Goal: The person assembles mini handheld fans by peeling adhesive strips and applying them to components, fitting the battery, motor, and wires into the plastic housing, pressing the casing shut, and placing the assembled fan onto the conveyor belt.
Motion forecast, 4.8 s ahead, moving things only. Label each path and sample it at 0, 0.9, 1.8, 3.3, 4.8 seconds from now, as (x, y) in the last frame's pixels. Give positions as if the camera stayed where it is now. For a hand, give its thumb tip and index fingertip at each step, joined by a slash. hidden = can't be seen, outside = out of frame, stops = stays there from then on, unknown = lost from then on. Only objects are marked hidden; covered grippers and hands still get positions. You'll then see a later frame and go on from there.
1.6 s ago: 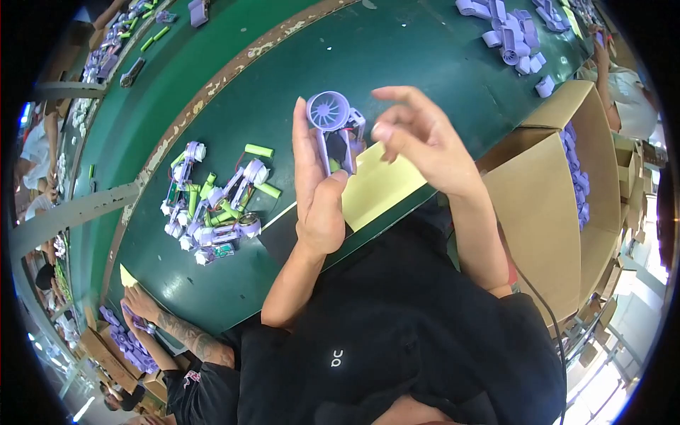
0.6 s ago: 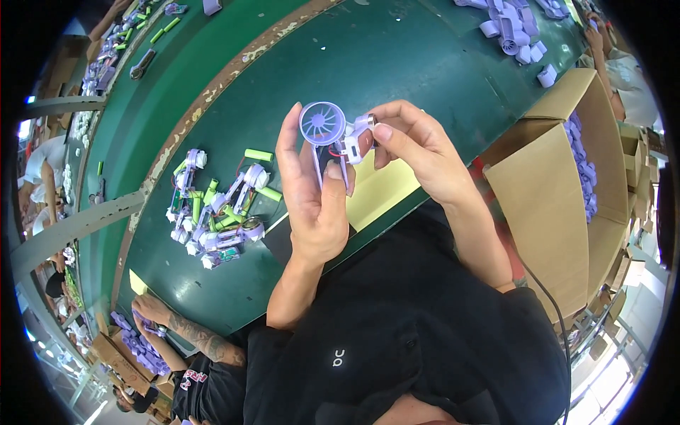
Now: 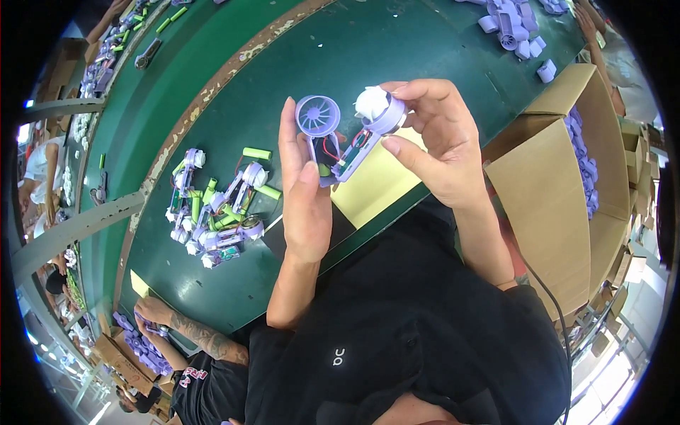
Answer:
purple fan housing: (321, 134) (328, 135) (366, 156) (375, 156) (354, 161)
fan motor assembly with wired green battery: (368, 132) (358, 125) (383, 166) hidden (335, 142)
left hand: (314, 164)/(292, 102) (344, 154)/(302, 101) (378, 170)/(358, 131) (386, 181)/(363, 138) (313, 165)/(377, 153)
right hand: (388, 138)/(395, 91) (370, 135)/(365, 104) (363, 97)/(357, 121) (384, 66)/(380, 108) (326, 76)/(321, 136)

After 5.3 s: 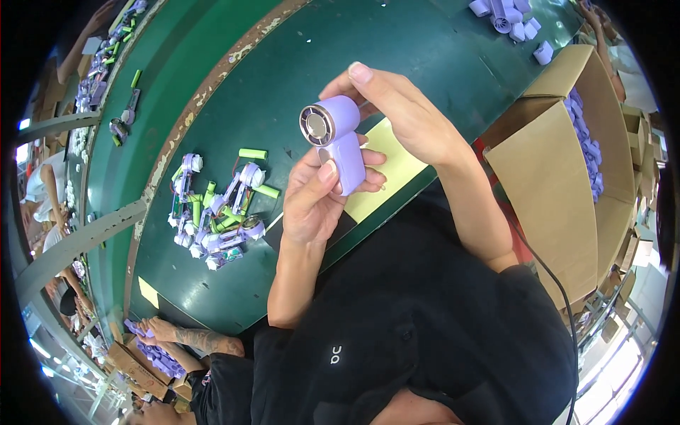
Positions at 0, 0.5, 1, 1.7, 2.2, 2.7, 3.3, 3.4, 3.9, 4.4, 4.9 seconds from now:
purple fan housing: (342, 141) (334, 133) (333, 128) (208, 20) outside stops
fan motor assembly with wired green battery: (320, 138) (330, 131) (329, 125) (208, 5) hidden hidden hidden hidden hidden hidden hidden
purple fan housing: hidden hidden hidden hidden hidden hidden hidden hidden outside outside (300, 140)
fan motor assembly with wired green battery: (248, 184) (248, 184) (248, 184) (248, 184) (248, 184) (244, 189) (347, 95) (366, 91) (412, 118) (411, 101) (404, 97)
left hand: (325, 164)/(359, 134) (343, 152)/(344, 125) (350, 149)/(339, 120) (219, 9)/(201, 24) (241, 22)/(219, 14) (217, 226)/(206, 218) (274, 122)/(260, 98) (316, 90)/(307, 63) (484, 15)/(498, 9) outside (315, 132)/(300, 126)
right hand: (357, 65)/(335, 104) (367, 101)/(344, 128) (366, 97)/(345, 127) (355, 113)/(359, 108) (343, 123)/(349, 109) (266, 173)/(248, 162) (342, 117)/(353, 96) (362, 110)/(375, 88) (410, 142)/(416, 117) (423, 127)/(420, 103) (421, 117)/(416, 88)

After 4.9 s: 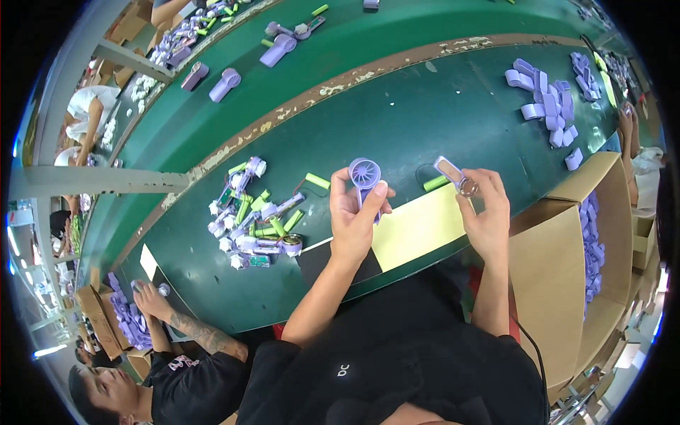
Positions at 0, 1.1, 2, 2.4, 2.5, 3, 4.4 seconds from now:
purple fan housing: (367, 185) (415, 186) (412, 197) (411, 192) (411, 191) (424, 200) (418, 194)
fan motor assembly with wired green battery: (457, 177) (451, 202) (444, 176) (444, 175) (450, 182) (456, 187) (438, 170)
left hand: (382, 183)/(370, 173) (407, 184)/(424, 170) (418, 218)/(425, 173) (413, 206)/(409, 157) (411, 207)/(407, 156) (416, 216)/(425, 165) (425, 212)/(413, 158)
right hand: (463, 197)/(467, 173) (464, 193)/(456, 184) (461, 168)/(448, 154) (457, 169)/(451, 157) (458, 175)/(456, 162) (464, 181)/(459, 167) (452, 163)/(441, 150)

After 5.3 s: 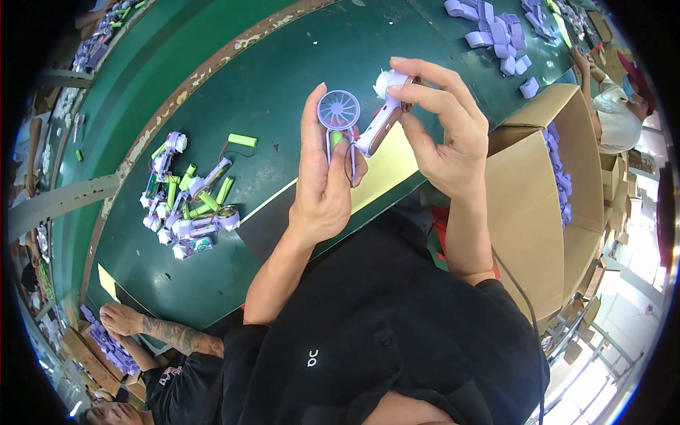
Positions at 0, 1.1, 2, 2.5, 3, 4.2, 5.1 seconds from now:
purple fan housing: (340, 127) (342, 140) (266, 135) (270, 133) (263, 129) (207, 156) (243, 147)
fan motor assembly with wired green battery: (386, 109) (374, 139) (288, 121) (289, 116) (289, 117) (234, 138) (275, 135)
black adhesive strip: hidden hidden hidden hidden (318, 186) (357, 58) (346, 131)
sheet of black adhesive strips: (268, 225) (268, 225) (268, 225) (280, 230) (289, 229) (323, 210) (323, 210)
yellow backing sheet: (388, 164) (388, 164) (388, 164) (344, 161) (376, 176) (376, 122) (413, 124)
left hand: (344, 137)/(323, 88) (347, 172)/(313, 106) (278, 151)/(240, 116) (280, 151)/(242, 115) (274, 149)/(233, 110) (223, 170)/(189, 134) (257, 169)/(214, 125)
right hand: (405, 110)/(394, 92) (359, 151)/(361, 145) (311, 202)/(305, 180) (314, 207)/(318, 198) (317, 188)/(321, 180) (341, 125)/(356, 73) (349, 158)/(355, 132)

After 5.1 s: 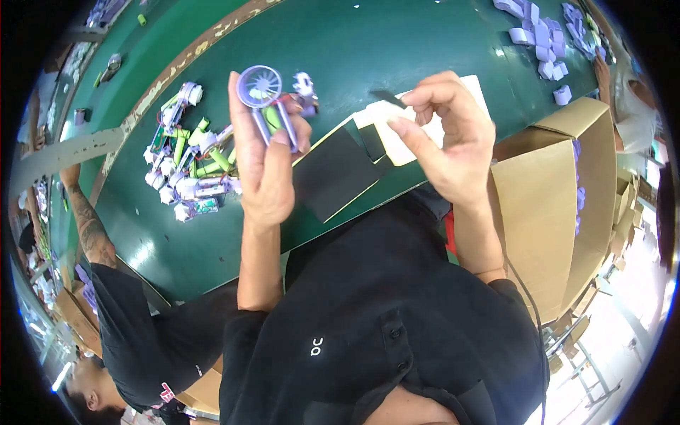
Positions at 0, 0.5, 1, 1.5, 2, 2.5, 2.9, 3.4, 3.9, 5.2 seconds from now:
purple fan housing: (267, 103) (319, 94) (332, 101) (325, 108) (321, 91) (321, 93) (328, 94) (333, 102) (348, 105) (364, 94)
fan motor assembly with wired green battery: (305, 93) hidden hidden hidden hidden hidden hidden (363, 95) (382, 108) (398, 106)
black adhesive strip: (389, 99) (337, 126) (342, 129) (343, 134) (330, 126) (331, 124) (332, 122) (333, 120) (347, 125) (362, 113)
left hand: (281, 129)/(236, 76) (321, 131)/(271, 61) (339, 144)/(300, 62) (340, 141)/(302, 67) (335, 134)/(295, 68) (326, 122)/(292, 69) (349, 124)/(303, 70) (341, 130)/(319, 71) (347, 138)/(316, 70) (355, 141)/(345, 58)
right hand: (388, 129)/(399, 102) (357, 123)/(363, 118) (373, 118)/(374, 113) (363, 112)/(364, 109) (343, 110)/(344, 109) (332, 107)/(333, 108) (338, 109)/(344, 110) (372, 85)/(391, 33) (357, 120)/(360, 70) (426, 69)/(395, 74)

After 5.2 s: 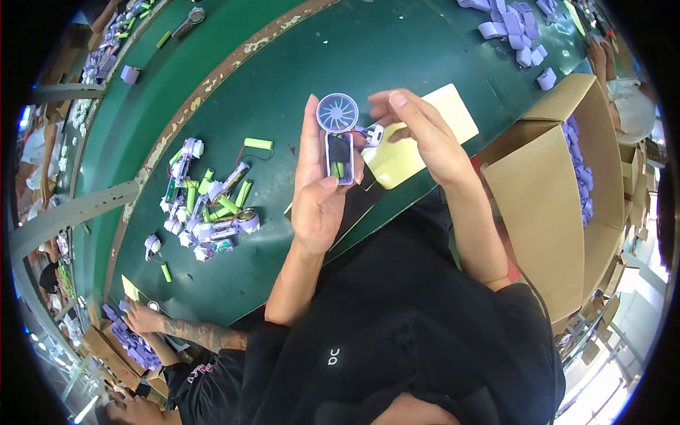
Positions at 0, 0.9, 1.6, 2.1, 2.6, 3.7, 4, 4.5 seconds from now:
purple fan housing: (338, 133) (341, 142) (344, 140) (346, 136) (343, 131) (378, 154) (381, 156) (384, 152)
fan motor assembly with wired green battery: (371, 137) (380, 135) (386, 132) (386, 140) (377, 138) (398, 162) (393, 153) (385, 141)
left hand: (332, 179)/(319, 99) (346, 153)/(315, 99) (338, 160)/(327, 104) (346, 160)/(331, 104) (352, 159)/(318, 101) (391, 180)/(376, 127) (397, 185)/(380, 144) (378, 165)/(386, 154)
right hand: (394, 93)/(371, 102) (390, 110)/(371, 108) (399, 107)/(379, 102) (391, 141)/(388, 93) (375, 139)/(374, 103) (385, 98)/(376, 121) (394, 89)/(390, 119) (385, 71)/(380, 124)

